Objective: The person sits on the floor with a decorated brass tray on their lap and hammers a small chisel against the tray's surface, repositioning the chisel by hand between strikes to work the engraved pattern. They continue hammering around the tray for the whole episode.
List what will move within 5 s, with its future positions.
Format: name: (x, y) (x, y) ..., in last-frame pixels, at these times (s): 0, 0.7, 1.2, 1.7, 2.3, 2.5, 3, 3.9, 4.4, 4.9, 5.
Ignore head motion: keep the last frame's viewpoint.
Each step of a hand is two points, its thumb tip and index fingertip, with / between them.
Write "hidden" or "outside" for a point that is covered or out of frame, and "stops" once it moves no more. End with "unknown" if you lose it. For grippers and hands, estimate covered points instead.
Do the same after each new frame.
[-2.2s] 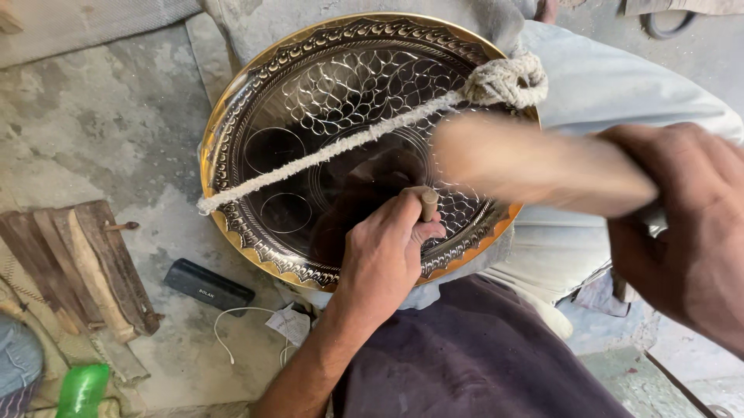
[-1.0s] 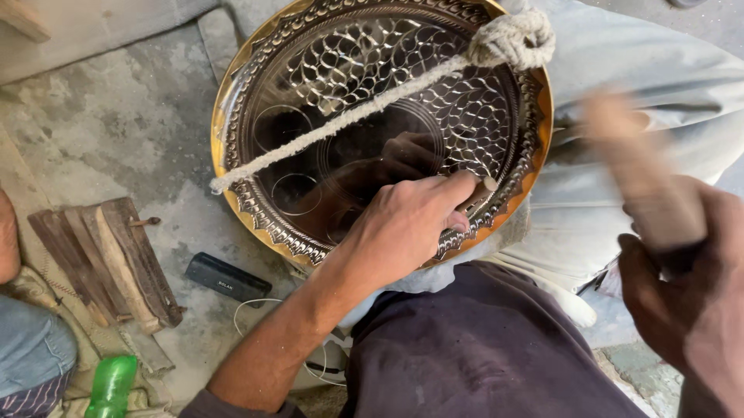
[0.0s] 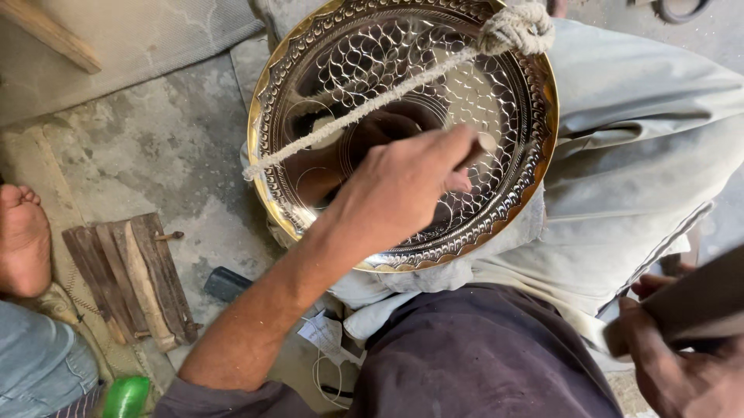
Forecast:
small metal chisel: (474, 151) (516, 205) (507, 205) (498, 187) (481, 177) (469, 171) (450, 166) (412, 175) (398, 184) (386, 199) (389, 200)
wooden mallet stick: (697, 308) (655, 242) (635, 223) (625, 212) (653, 205) (670, 165) (634, 140) (595, 91) (530, 85) (480, 109) (501, 118)
left hand: (456, 173)/(480, 157) (487, 198)/(529, 197) (480, 201)/(524, 196) (469, 188)/(491, 178) (456, 189)/(481, 162) (457, 194)/(468, 157) (446, 192)/(448, 158) (428, 191)/(409, 168) (421, 193)/(399, 183) (415, 198)/(393, 208) (414, 198)/(392, 209)
right hand: (618, 308)/(637, 290) (567, 263)/(595, 247) (543, 245)/(576, 235) (560, 248)/(588, 222) (576, 221)/(603, 213) (586, 208)/(614, 192) (594, 175)/(606, 169) (591, 144)/(599, 108) (590, 126)/(565, 80) (544, 110)/(514, 73) (537, 103)/(502, 70)

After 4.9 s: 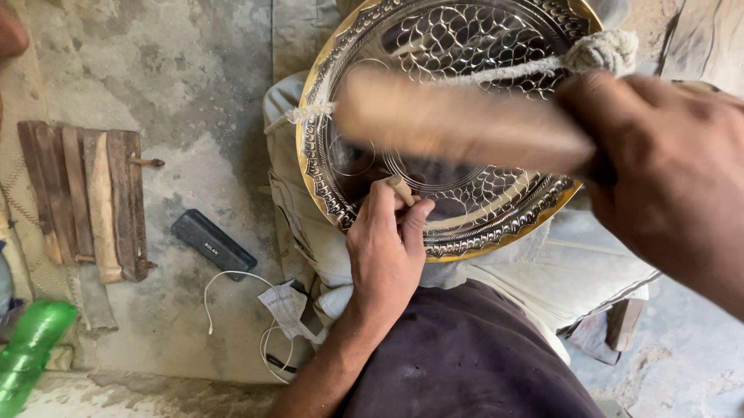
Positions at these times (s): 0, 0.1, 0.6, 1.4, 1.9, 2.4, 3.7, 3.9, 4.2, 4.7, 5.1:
small metal chisel: (403, 193) (406, 195) (403, 206) hidden hidden (405, 211) (441, 193) (455, 188) (498, 192) (524, 234) (520, 193)
wooden mallet stick: (523, 134) (543, 148) (523, 150) (489, 180) (482, 192) (533, 158) (585, 164) (607, 171) (657, 214) (606, 289) (624, 285)
left hand: (432, 199)/(407, 203) (431, 200)/(405, 204) (431, 209)/(409, 215) (423, 223)/(403, 223) (426, 226)/(408, 225) (436, 208)/(416, 209) (460, 200)/(439, 196) (474, 205)/(455, 188) (489, 212)/(490, 193) (499, 225)/(511, 222) (500, 207)/(519, 190)
right hand: (583, 152)/(569, 110) (579, 144)/(561, 103) (555, 146)/(526, 99) (525, 160)/(469, 102) (536, 182)/(499, 133) (639, 180)/(592, 95) (671, 172)/(616, 92) (705, 208)/(668, 125) (661, 258)/(688, 199) (581, 312)/(621, 285) (574, 319)/(612, 302)

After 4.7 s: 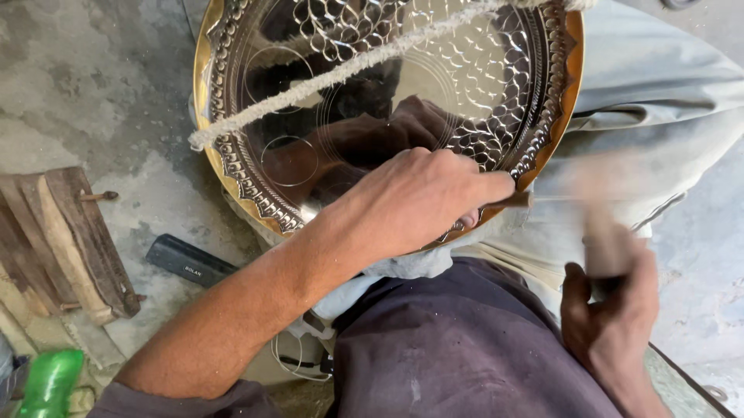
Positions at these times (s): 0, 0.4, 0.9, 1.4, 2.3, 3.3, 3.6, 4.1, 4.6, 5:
small metal chisel: (507, 201) (495, 157) (479, 166) (465, 155) (420, 171) hidden hidden (453, 162) (494, 206) (497, 230)
wooden mallet stick: (607, 238) (626, 229) (665, 223) (691, 169) (568, 136) (464, 152) (506, 144) (605, 108) (580, 255) (552, 268)
left hand: (478, 196)/(490, 190) (475, 177)/(492, 154) (463, 189)/(478, 145) (461, 184)/(459, 143) (437, 183)/(418, 155) (406, 191)/(385, 183) (420, 187)/(399, 183) (450, 185)/(452, 156) (463, 203)/(477, 194) (471, 210)/(488, 206)
right hand: (582, 266)/(622, 231) (577, 274)/(614, 248) (621, 241)/(666, 192) (630, 212)/(645, 192) (639, 160)/(609, 91) (544, 158)/(519, 87) (555, 157)/(551, 82) (583, 208)/(625, 159) (550, 281)/(596, 261) (540, 283)/(581, 274)

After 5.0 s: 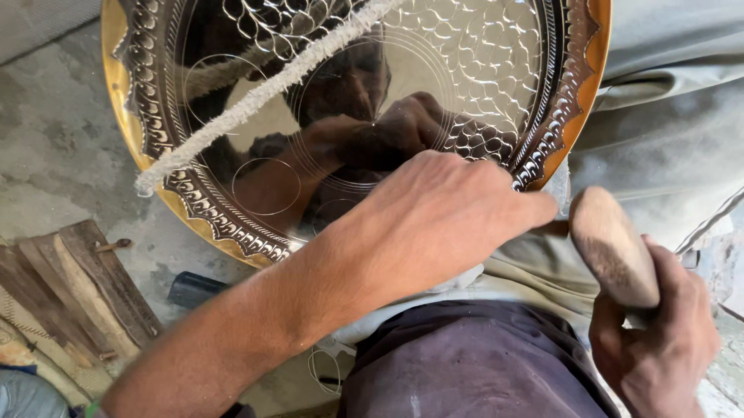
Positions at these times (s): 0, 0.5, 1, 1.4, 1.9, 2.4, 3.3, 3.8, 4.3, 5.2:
small metal chisel: (549, 228) (399, 162) (388, 164) (435, 148) (522, 158) (538, 201) (543, 155) (515, 141) (366, 188) (453, 143)
wooden mallet stick: (622, 258) (737, 104) (446, 23) (593, 79) (707, 149) (619, 242) (695, 212) (658, 122) (689, 9) (541, 70)
left hand: (511, 207)/(532, 198) (441, 167)/(409, 162) (434, 168)/(406, 169) (461, 167)/(437, 141) (489, 172)/(503, 154) (506, 186)/(541, 173) (500, 164)/(524, 139) (490, 174)/(502, 123) (402, 174)/(377, 178) (419, 174)/(403, 175)
right hand: (609, 277)/(665, 261) (656, 199)/(696, 164) (622, 126)/(656, 71) (629, 110)/(661, 46) (630, 229)/(650, 184) (594, 295)/(629, 256) (628, 244)/(661, 213) (643, 211)/(674, 176) (647, 157)/(676, 113) (645, 74)/(669, 16)

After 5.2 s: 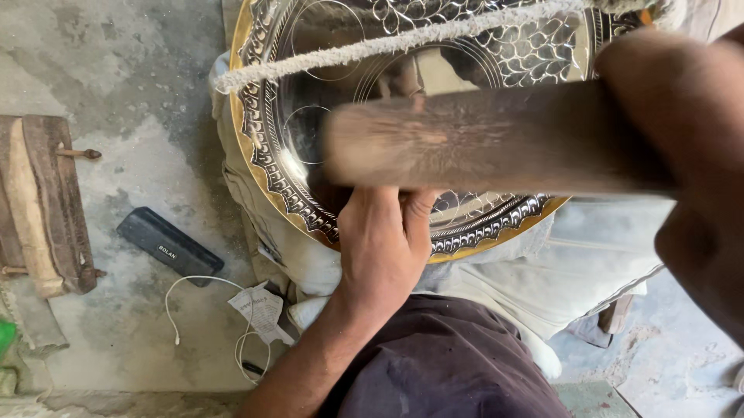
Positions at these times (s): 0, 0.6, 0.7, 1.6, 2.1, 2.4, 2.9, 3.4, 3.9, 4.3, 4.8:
small metal chisel: (468, 168) (520, 161) (507, 145) (472, 155) (464, 153) (459, 152) (449, 149) (499, 161) (478, 159) (424, 150) (384, 178)
wooden mallet stick: (546, 139) (654, 193) (714, 200) (616, 143) (508, 162) (503, 162) (690, 180) (631, 207) (583, 198) (659, 147) (699, 81)
left hand: (432, 183)/(417, 180) (485, 164)/(500, 141) (483, 157)/(514, 129) (464, 166)/(476, 138) (416, 191)/(394, 187) (419, 191)/(397, 183) (458, 167)/(455, 114) (478, 185)/(502, 149) (472, 185)/(491, 145) (446, 164)/(428, 134) (414, 176)/(388, 176)
right hand: (620, 170)/(649, 133) (637, 229)/(664, 204) (641, 255)/(668, 233) (608, 211)/(617, 172) (598, 171)/(557, 120) (616, 166)/(552, 109) (660, 232)/(706, 170) (602, 237)/(647, 188) (587, 216)/(618, 163) (631, 162)/(621, 88) (601, 110)/(561, 29)

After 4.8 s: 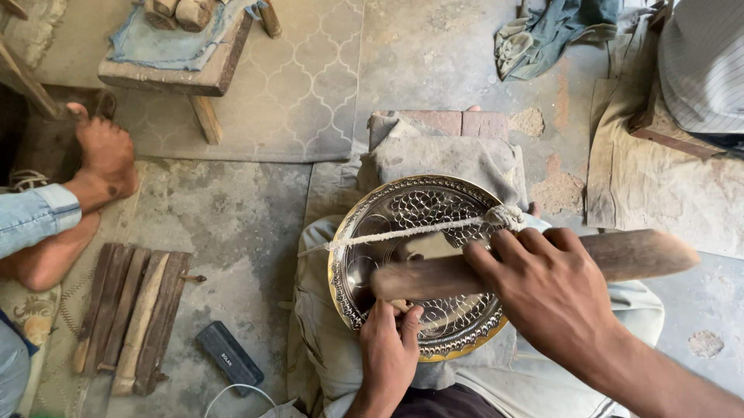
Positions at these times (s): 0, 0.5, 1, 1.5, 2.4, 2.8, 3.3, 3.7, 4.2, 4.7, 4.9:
small metal chisel: (401, 307) (407, 292) (413, 277) (484, 310) (462, 292) (478, 320) (483, 297) (480, 304) (441, 289) (419, 287) (437, 286)
wooden mallet stick: (535, 265) (535, 292) (588, 345) (579, 384) (587, 345) (547, 390) (562, 398) (607, 390) (553, 316) (531, 273) (555, 296)
left hand: (420, 306)/(404, 306) (407, 306)/(400, 299) (430, 295)/(419, 273) (464, 316)/(489, 302) (460, 308)/(463, 285) (460, 322)/(481, 315) (459, 310)/(480, 299) (461, 315)/(478, 296) (444, 299)/(443, 280) (436, 296)/(421, 286) (446, 300)/(439, 277)
right hand: (501, 274)/(476, 241) (495, 305)/(470, 272) (575, 380)/(591, 344) outside/(601, 386) (569, 350)/(572, 305) (543, 402)/(565, 375) (539, 414)/(568, 391) (559, 397)/(591, 376) (542, 313)/(541, 280) (538, 284)/(524, 242) (555, 312)/(542, 274)

